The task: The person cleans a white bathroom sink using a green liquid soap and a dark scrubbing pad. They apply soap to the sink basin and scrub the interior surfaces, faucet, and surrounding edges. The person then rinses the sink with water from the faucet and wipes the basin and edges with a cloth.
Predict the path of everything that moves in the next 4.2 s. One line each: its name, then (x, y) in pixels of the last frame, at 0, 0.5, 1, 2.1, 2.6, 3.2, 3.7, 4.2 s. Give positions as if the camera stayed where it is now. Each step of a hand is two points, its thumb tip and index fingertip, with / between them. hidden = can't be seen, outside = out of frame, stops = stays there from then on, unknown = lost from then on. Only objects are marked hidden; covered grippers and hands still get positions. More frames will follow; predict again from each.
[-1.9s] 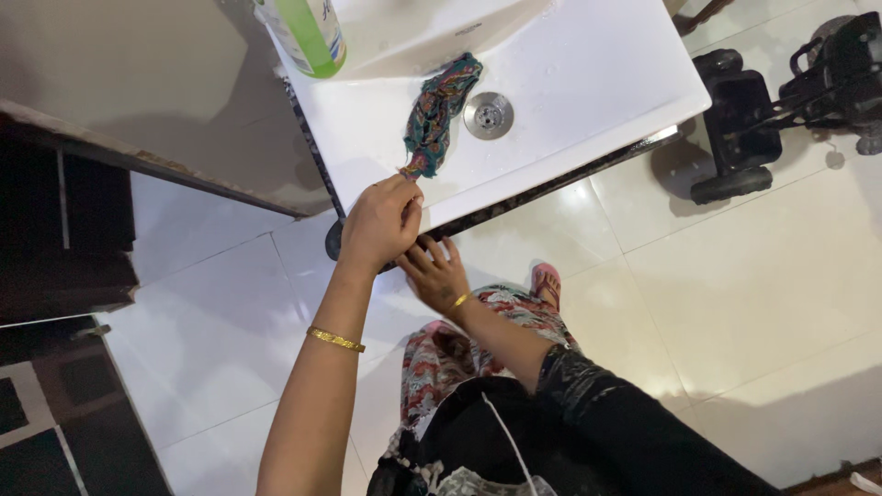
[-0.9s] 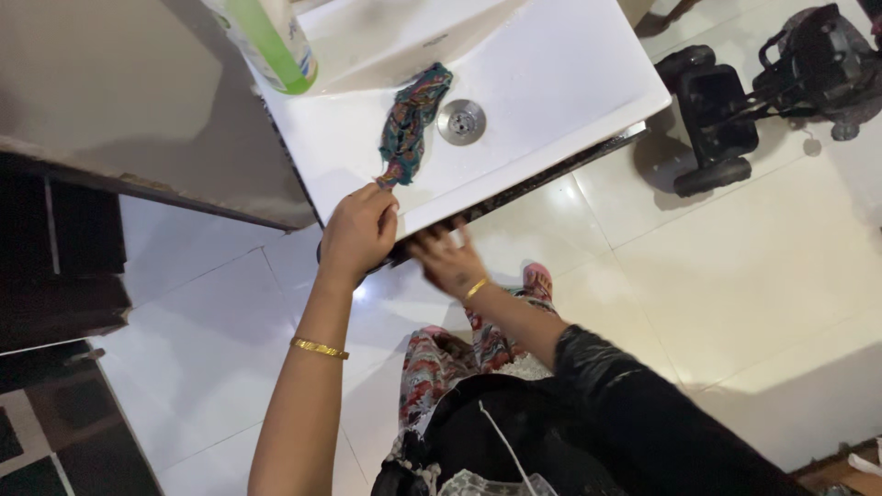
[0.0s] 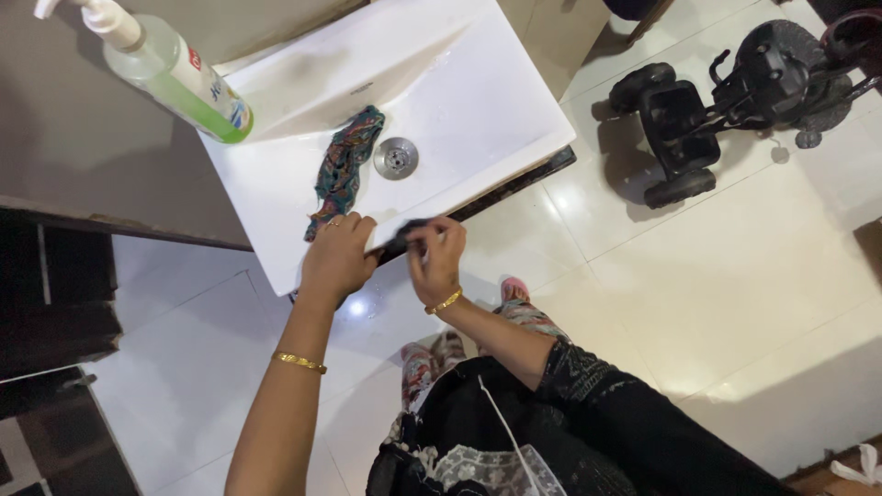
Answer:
dark scrubbing pad: (413, 233) (526, 164) (392, 235) (376, 244) (385, 251) (345, 277) (476, 200) (376, 241)
left hand: (375, 254)/(371, 230) (382, 257)/(371, 238) (373, 265)/(355, 246) (353, 283)/(285, 237) (345, 293)/(318, 252) (340, 294)/(326, 261) (345, 288)/(326, 249) (347, 277)/(325, 237)
right hand: (415, 243)/(416, 232) (512, 183)/(518, 155) (403, 249)/(393, 217) (380, 253)/(371, 241) (395, 263)/(392, 240) (342, 269)/(361, 268) (474, 207)/(477, 196) (386, 260)/(372, 227)

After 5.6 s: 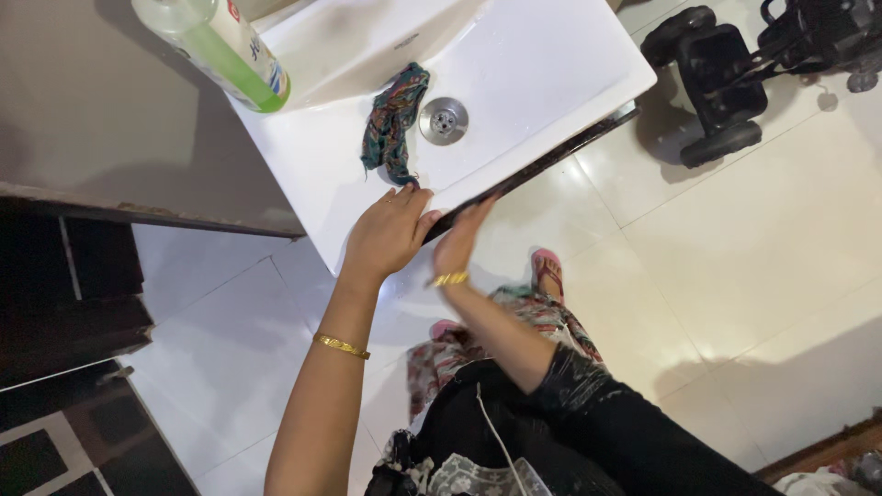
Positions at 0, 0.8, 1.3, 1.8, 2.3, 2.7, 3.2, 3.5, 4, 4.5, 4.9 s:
dark scrubbing pad: hidden hidden hidden (607, 62) (568, 6) (623, 90) outside (587, 31) outside outside outside
left hand: (436, 212)/(426, 193) (423, 207)/(417, 205) (429, 201)/(424, 204) (427, 221)/(406, 197) (467, 237)/(446, 186) (649, 152)/(619, 58) (688, 142)/(631, 48) (681, 139)/(620, 50) (679, 141)/(621, 45) (699, 119)/(623, 41) (698, 118)/(623, 45)
right hand: (472, 206)/(497, 188) (377, 257)/(388, 232) (567, 151)/(573, 133) (567, 87)/(627, 49) (551, 4)/(572, 10) (626, 86)/(601, 80) outside/(528, 2) (591, 35)/(573, 17) outside outside outside

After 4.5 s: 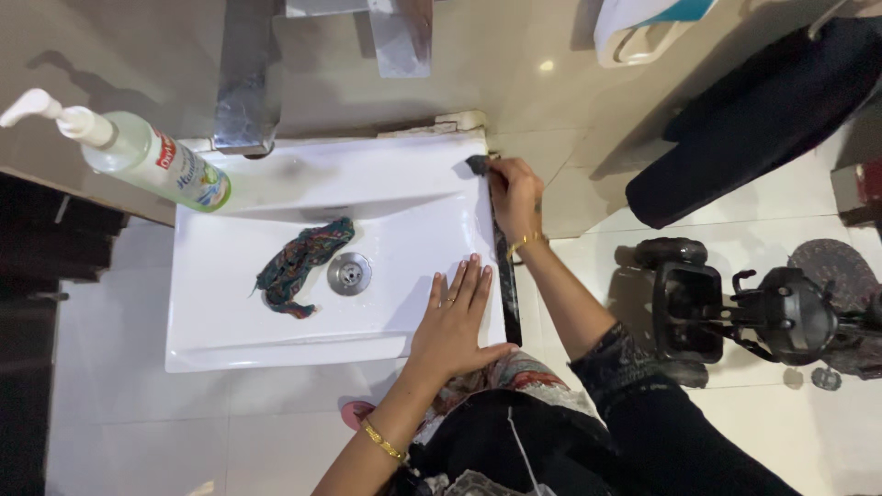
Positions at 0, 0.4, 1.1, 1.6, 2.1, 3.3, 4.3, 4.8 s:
dark scrubbing pad: (480, 165) (479, 165) (475, 175) (478, 156) (469, 157) (493, 156) (494, 132) (487, 140)
left hand: (515, 350)/(483, 266) (514, 349)/(482, 269) (515, 349)/(482, 268) (445, 306)/(411, 261) (424, 288)/(372, 265) (415, 286)/(373, 267) stops
right hand: (493, 173)/(488, 161) (493, 168)/(484, 162) (487, 169)/(480, 168) (487, 161)/(477, 157) (474, 156)/(476, 154) (506, 158)/(496, 152) (472, 143)/(495, 127) (485, 165)/(475, 153)

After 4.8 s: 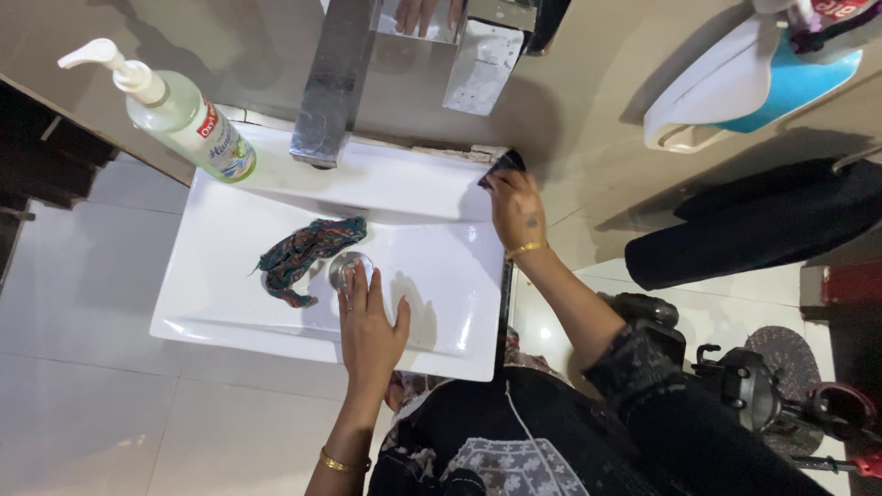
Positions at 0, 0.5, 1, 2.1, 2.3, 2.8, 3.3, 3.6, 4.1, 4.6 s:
dark scrubbing pad: (503, 168) (478, 158) (488, 194) (509, 216) (511, 198) (498, 291) (491, 333) (495, 249) (501, 276) (499, 253)
left hand: (402, 298)/(373, 271) (402, 298)/(375, 271) (403, 298)/(375, 272) (492, 322)/(461, 285) (483, 317)/(457, 290) (485, 352)/(475, 295) (482, 355)/(470, 292) (483, 323)/(464, 266) (490, 301)/(465, 242) (490, 300)/(464, 237)
right hand: (496, 191)/(489, 178) (478, 166)/(469, 165) (478, 216)/(476, 199) (503, 261)/(499, 230) (506, 243)/(499, 215) (495, 330)/(486, 298) (485, 365)/(478, 339) (489, 280)/(483, 253) (495, 307)/(487, 285) (493, 286)/(488, 262)

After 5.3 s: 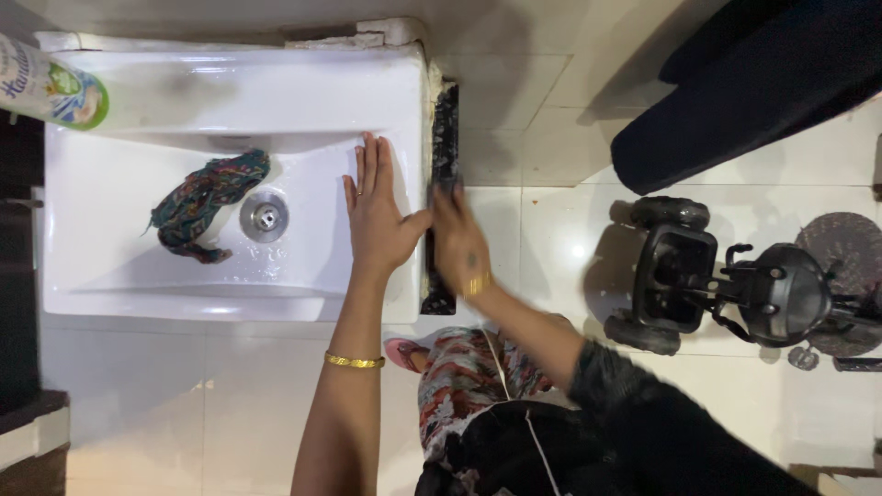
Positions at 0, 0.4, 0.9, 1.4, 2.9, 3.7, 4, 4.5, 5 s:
dark scrubbing pad: (445, 192) (444, 174) (442, 245) (449, 121) (445, 159) (451, 184) (453, 276) (345, 283) (408, 294)
left hand: (424, 216)/(378, 138) (425, 217)/(375, 139) (422, 217)/(375, 136) (426, 216)/(378, 135) (430, 218)/(383, 135) (438, 205)/(390, 124) (385, 246)/(371, 182) (243, 270)/(242, 233) (245, 268)/(244, 235)
right hand: (442, 230)/(433, 202) (439, 211)/(430, 189) (445, 283)/(431, 253) (446, 156)/(435, 131) (446, 169)/(442, 157) (451, 197)/(445, 181) (456, 286)/(452, 272) (350, 292)/(351, 287) (385, 308)/(398, 296)

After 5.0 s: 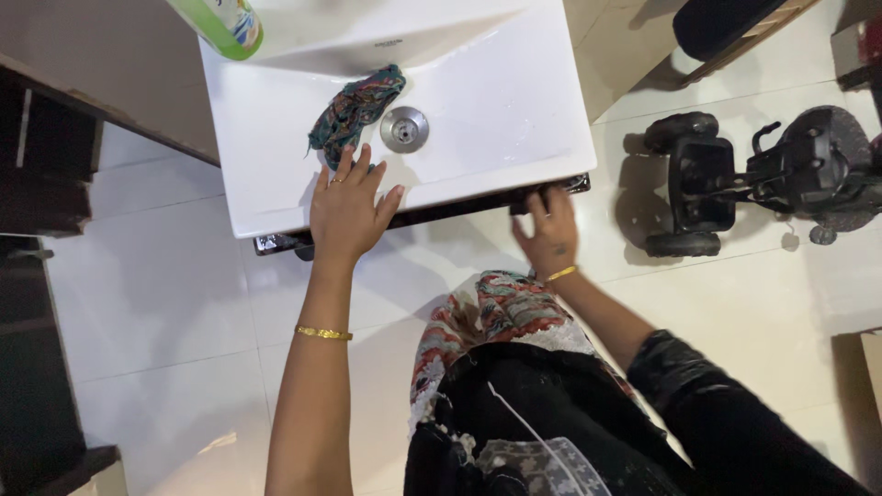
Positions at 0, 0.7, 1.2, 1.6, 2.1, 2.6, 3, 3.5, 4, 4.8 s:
dark scrubbing pad: (531, 203) (512, 209) (442, 220) (523, 209) (333, 243) (295, 245) (286, 237) (259, 111) (269, 152) (259, 104)
left hand: (399, 189)/(381, 165) (398, 188)/(381, 167) (399, 190)/(383, 171) (390, 205)/(383, 189) (331, 301)/(329, 281) (329, 263)/(320, 242) (306, 261)/(292, 229) (280, 143)/(271, 106) (280, 186)/(276, 145) (274, 129)/(263, 89)
right hand: (508, 224)/(522, 206) (499, 228)/(513, 204) (457, 228)/(453, 218) (520, 220)/(518, 209) (339, 257)/(334, 242) (313, 238)/(287, 225) (327, 192)/(321, 188) (327, 202)/(324, 191) (316, 197)/(320, 189) (312, 195)/(323, 191)

